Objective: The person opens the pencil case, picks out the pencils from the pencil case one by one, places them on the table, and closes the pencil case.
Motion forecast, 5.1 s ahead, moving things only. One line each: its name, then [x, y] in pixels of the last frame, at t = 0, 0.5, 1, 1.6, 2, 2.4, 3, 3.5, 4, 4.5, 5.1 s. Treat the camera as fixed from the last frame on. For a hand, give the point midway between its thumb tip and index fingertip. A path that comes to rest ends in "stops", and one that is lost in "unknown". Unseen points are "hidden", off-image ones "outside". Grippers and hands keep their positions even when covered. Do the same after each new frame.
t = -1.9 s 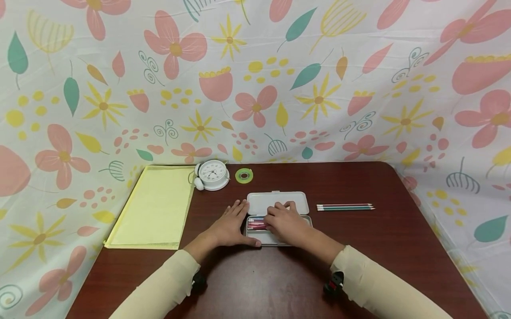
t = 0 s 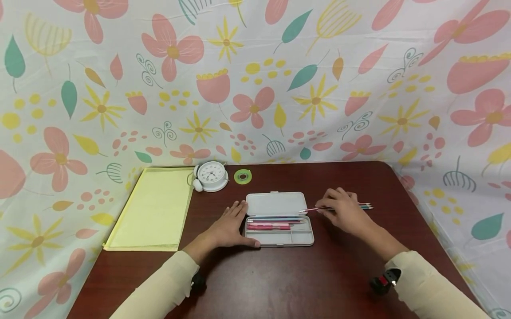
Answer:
red pencil: [329, 207] [344, 209] stops
right hand: [326, 211] [342, 211] [344, 212] [344, 211] [343, 212] [333, 211] [312, 220] [305, 221] [304, 221] [304, 220] [296, 218]

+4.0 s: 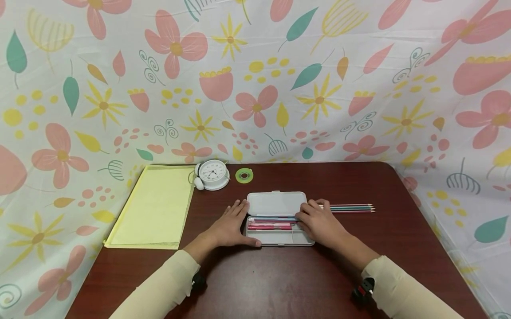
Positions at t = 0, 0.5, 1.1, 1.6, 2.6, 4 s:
light blue pencil: [275, 218] [276, 218] [277, 218] [277, 216] [280, 215] [318, 208]
right hand: [306, 221] [306, 220] [298, 218] [278, 217] [277, 216] [319, 209]

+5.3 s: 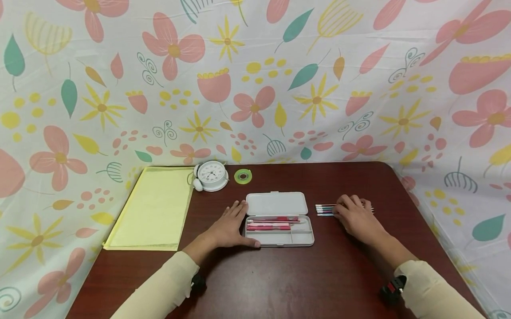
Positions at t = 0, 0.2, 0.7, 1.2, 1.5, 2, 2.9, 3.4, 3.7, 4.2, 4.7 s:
pink pencil: [275, 219] [275, 219] [275, 219] [275, 219] [275, 218] [275, 218] [276, 217] [281, 212] [286, 211] [295, 207] [312, 204]
right hand: [344, 216] [341, 215] [317, 218] [308, 222] [307, 221] [299, 219] [274, 218] [279, 215] [284, 212] [294, 210] [311, 207]

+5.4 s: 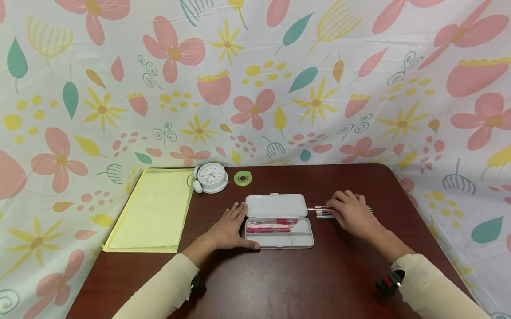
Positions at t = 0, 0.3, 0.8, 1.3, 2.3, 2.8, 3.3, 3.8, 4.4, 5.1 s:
pink pencil: [337, 209] [344, 213] [346, 218] stops
right hand: [336, 210] [343, 213] [345, 218] [345, 219] [321, 223] [304, 234] [302, 234] [303, 233] [296, 232] [271, 227]

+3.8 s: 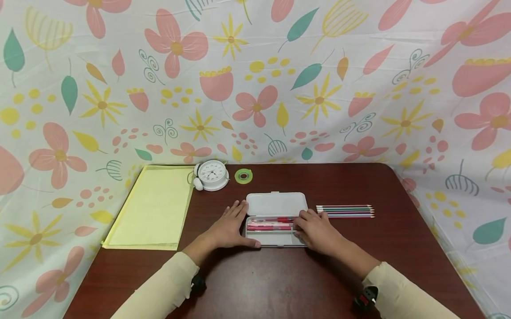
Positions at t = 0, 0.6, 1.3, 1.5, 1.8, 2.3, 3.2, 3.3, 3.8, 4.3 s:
dark grey pencil: [275, 223] [275, 223] [276, 221] [276, 221] [277, 220] [289, 214] [350, 215] [352, 218] stops
right hand: [304, 233] [298, 231] [272, 226] [271, 225] [273, 223] [289, 216] [346, 218] [349, 219] [346, 220] [342, 219]

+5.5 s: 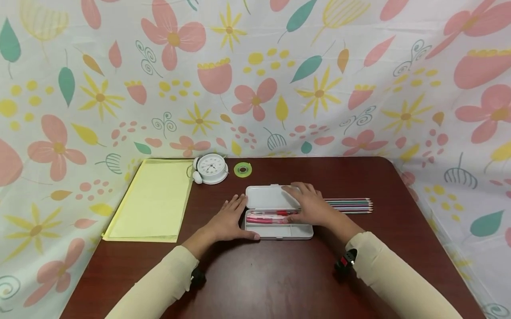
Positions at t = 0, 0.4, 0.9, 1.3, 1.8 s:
white pencil case: [278, 212] [278, 212] [278, 213] [278, 210] [278, 223]
right hand: [291, 203] [293, 205] [298, 200] [302, 188] [304, 227]

